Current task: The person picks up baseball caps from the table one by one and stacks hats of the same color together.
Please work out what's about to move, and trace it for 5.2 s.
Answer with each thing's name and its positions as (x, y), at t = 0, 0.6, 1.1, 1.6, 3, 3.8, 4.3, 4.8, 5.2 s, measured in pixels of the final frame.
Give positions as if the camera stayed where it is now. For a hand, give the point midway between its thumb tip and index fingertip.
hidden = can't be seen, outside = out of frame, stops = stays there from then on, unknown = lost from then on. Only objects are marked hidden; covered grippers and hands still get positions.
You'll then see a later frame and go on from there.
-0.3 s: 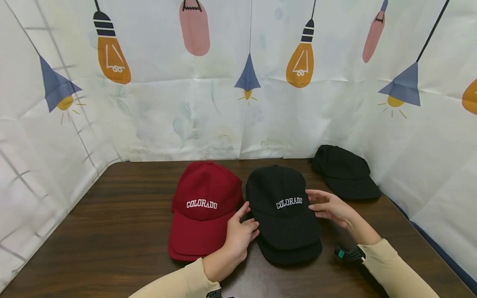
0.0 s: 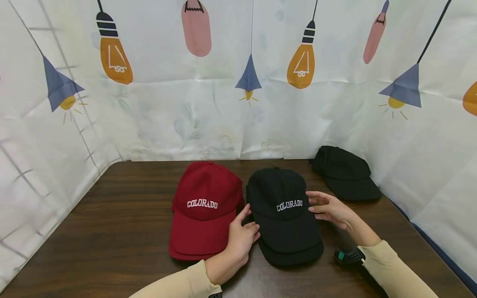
black Colorado cap: (283, 209) (283, 208) (283, 208) (283, 211) (284, 215) (275, 200) stops
left hand: (247, 216) (247, 221) (249, 222) (249, 226) (246, 228) (238, 211) (261, 192) (300, 184) (319, 183)
right hand: (301, 202) (302, 201) (304, 209) (307, 210) (308, 213) (316, 204) (324, 192) (346, 177) (368, 170)

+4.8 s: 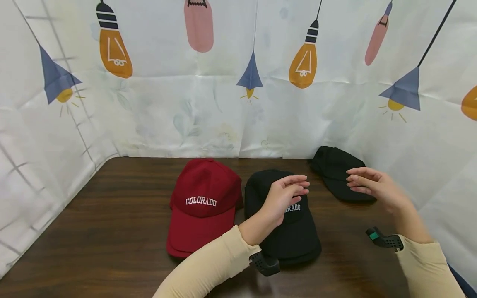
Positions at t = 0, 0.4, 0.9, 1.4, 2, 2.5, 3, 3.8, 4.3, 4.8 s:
plain black cap: (340, 171) (340, 171) (340, 171) (340, 171) (340, 171) (340, 171) (346, 170) (348, 162) (348, 157) (350, 152)
left hand: (300, 183) (319, 183) (332, 176) (331, 176) (319, 182) (314, 183) (316, 185) (323, 179) (325, 175) (324, 172)
right hand: (346, 178) (367, 171) (371, 174) (371, 177) (370, 183) stops

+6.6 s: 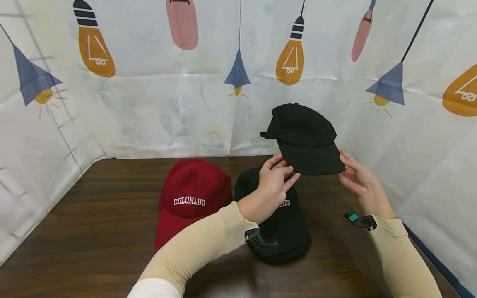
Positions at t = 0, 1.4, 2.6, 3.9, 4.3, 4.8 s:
plain black cap: (304, 139) (270, 145) (264, 166) (270, 178) (269, 186) (270, 191)
left hand: (281, 161) (239, 168) (233, 190) (237, 201) (237, 209) (234, 207)
right hand: (334, 153) (299, 159) (293, 174) (299, 185) (297, 193) (295, 196)

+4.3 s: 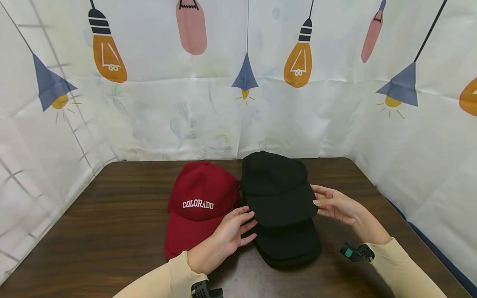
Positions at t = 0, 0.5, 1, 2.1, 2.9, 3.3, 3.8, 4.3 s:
plain black cap: (277, 189) (278, 194) (278, 200) (279, 207) stops
left hand: (245, 212) (242, 209) (243, 214) (245, 223) stops
right hand: (306, 196) (304, 199) (304, 204) stops

